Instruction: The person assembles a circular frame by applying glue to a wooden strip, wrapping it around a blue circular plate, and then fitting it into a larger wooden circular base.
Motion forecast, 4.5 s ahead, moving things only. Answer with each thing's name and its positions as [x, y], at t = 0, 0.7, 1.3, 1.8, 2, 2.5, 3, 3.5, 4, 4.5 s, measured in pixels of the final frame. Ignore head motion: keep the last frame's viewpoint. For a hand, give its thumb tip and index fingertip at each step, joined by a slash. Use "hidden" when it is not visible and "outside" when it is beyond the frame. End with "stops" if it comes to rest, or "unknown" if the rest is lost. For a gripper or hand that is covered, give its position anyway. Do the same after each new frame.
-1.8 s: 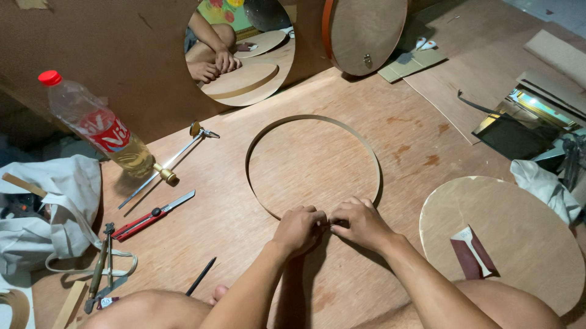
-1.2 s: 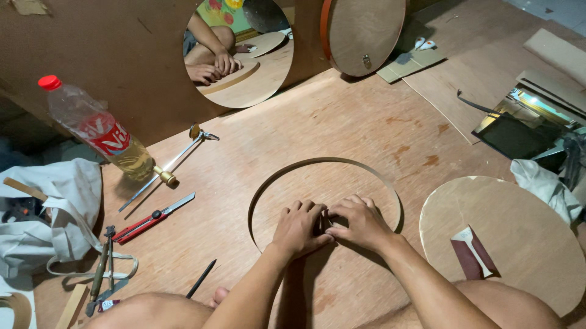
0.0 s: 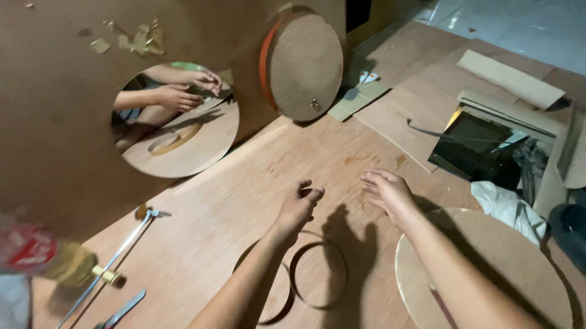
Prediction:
cardboard piece with grey patch: [358, 98] [364, 94] [374, 97] [369, 122] [361, 129] [332, 148] [337, 136] [338, 141] [334, 144] [335, 149]
small white glue bottle: [363, 78] [363, 78] [383, 74] [382, 95] [377, 101] [356, 120] [354, 116] [354, 116] [347, 113] [351, 126]
small white glue bottle: [371, 79] [371, 79] [392, 74] [392, 95] [389, 101] [385, 103] [381, 102] [350, 113] [347, 133] [345, 133]
left hand: [323, 189]/[308, 183] [348, 128]/[332, 113] [345, 125]/[327, 115] [343, 148]/[327, 129] [333, 157]/[321, 137] [318, 179]/[306, 160] [345, 165]/[331, 139] [338, 159]/[312, 140] [336, 161]/[308, 143] [331, 159]/[304, 140]
right hand: [368, 173]/[367, 168] [352, 110]/[349, 120] [372, 121]/[373, 125] [372, 155]/[374, 157] [359, 165]/[361, 166] [326, 181]/[327, 191] [375, 103]/[377, 101] [356, 114]/[351, 112] [347, 119]/[346, 111] [362, 124]/[360, 122]

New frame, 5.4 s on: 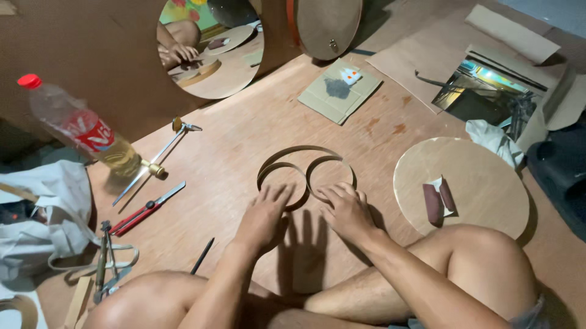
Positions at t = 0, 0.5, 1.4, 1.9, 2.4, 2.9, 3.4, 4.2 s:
thin curled wooden strip: [305, 175] [312, 173] [301, 173] [301, 173] [301, 173] [301, 173] [301, 173] [266, 174]
round mirror with blue back: [210, 44] [210, 44] [217, 37] [220, 35] [220, 37] [240, 69] [303, 119] [311, 145]
left hand: [286, 222]/[293, 186] [278, 155]/[284, 158] [133, 106]/[152, 88] [134, 106]/[151, 90] [144, 100]/[156, 81] [176, 90]/[211, 97] [274, 145]/[268, 143] [265, 189]/[271, 167]
right hand: [322, 208]/[319, 190] [319, 196]/[314, 188] [186, 25]/outside [188, 12]/outside [211, 10]/outside [255, 52]/[264, 54] [375, 131]/[354, 133] [359, 160]/[352, 163]

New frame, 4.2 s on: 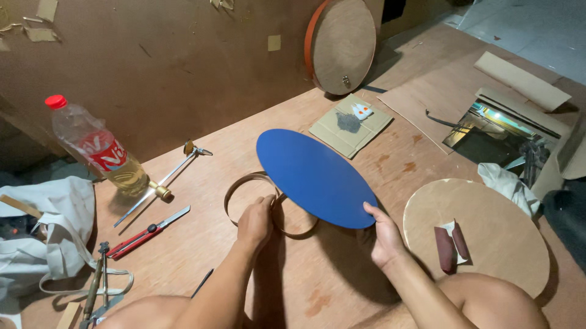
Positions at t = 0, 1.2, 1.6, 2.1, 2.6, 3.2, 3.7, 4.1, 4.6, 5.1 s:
thin curled wooden strip: [270, 204] [269, 194] [264, 208] [162, 167] [267, 174] [291, 192] [308, 186] [312, 195] [315, 148] [301, 142]
round mirror with blue back: [317, 178] [334, 167] [339, 164] [320, 186] [299, 196] [301, 201] stops
left hand: [268, 220]/[275, 197] [288, 219]/[284, 216] [271, 208]/[259, 216] [161, 202]/[154, 196] [239, 183]/[239, 181] [260, 181]/[262, 183] [280, 177]/[278, 172] [302, 168]/[302, 167] [243, 160]/[241, 159] [223, 174]/[226, 179]
right hand: [365, 197]/[358, 199] [379, 190]/[383, 194] [377, 189]/[377, 190] [359, 203]/[360, 204] [336, 210]/[335, 209] [351, 195]/[341, 204] [337, 177]/[337, 171] [331, 180]/[337, 152] [394, 146]/[387, 148] [377, 169]/[379, 168]

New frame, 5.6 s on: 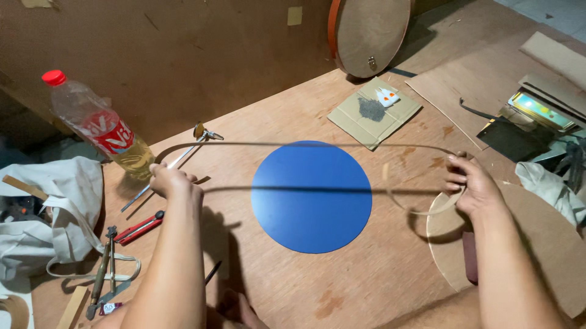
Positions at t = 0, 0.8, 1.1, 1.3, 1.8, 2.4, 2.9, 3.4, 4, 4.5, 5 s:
thin curled wooden strip: [311, 146] [302, 122] [306, 140] [313, 161] [318, 202] [317, 201] [319, 195] [317, 190] [317, 188] [316, 189] [328, 184]
left hand: [153, 168]/[166, 164] [182, 174]/[191, 177] [217, 213]/[216, 212] [229, 222]/[226, 220] [274, 249]/[255, 220] [299, 243]/[281, 236] [300, 256]/[288, 237] [313, 243]/[309, 239] [318, 244]/[315, 243] [320, 245]/[318, 242] [302, 237]/[296, 236]
right hand: [448, 158]/[461, 155] [420, 176]/[420, 172] [407, 204]/[403, 198] [404, 215]/[404, 208] [384, 247]/[386, 226] [356, 241]/[368, 216] [355, 246]/[356, 232] [342, 245]/[340, 236] [337, 245]/[342, 240] [333, 245]/[336, 241] [184, 215]/[179, 208]

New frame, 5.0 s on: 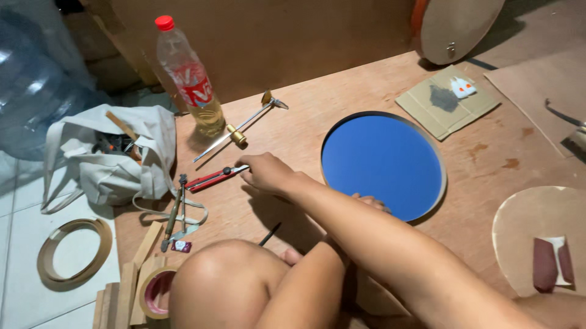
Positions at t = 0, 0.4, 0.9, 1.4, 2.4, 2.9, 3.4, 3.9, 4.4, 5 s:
red utility knife: [220, 176] [222, 175] [241, 161] [431, 229] [420, 240] [410, 245] stops
left hand: [349, 215]/[343, 213] [326, 219]/[320, 217] [343, 213]/[339, 212] [376, 223]/[374, 218] [369, 223]/[371, 219] [371, 224]/[374, 220] [368, 223]/[378, 217] [368, 223]/[379, 216] [380, 226]/[384, 219] [383, 225]/[380, 224]
right hand: [244, 175]/[239, 168] [228, 178]/[222, 168] [246, 161]/[237, 155] [433, 205]/[421, 197] [414, 251]/[419, 250] [410, 260]/[414, 257] [413, 257]/[417, 254] stops

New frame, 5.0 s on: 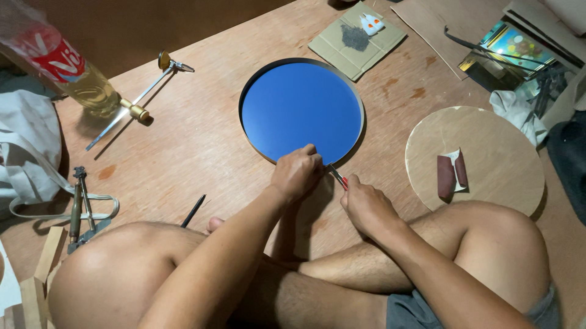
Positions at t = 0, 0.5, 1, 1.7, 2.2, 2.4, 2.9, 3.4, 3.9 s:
thin curled wooden strip: [302, 112] [303, 113] [304, 114] [303, 114] [303, 114] [302, 115] [317, 113] [290, 146] [303, 139]
left hand: [319, 170]/[316, 169] [323, 168]/[319, 172] [318, 169]/[319, 171] [321, 171]/[320, 173] [313, 172]/[316, 176] [314, 169]/[318, 174] [323, 174]/[321, 178] [316, 175]/[322, 175] [319, 178]/[326, 175]

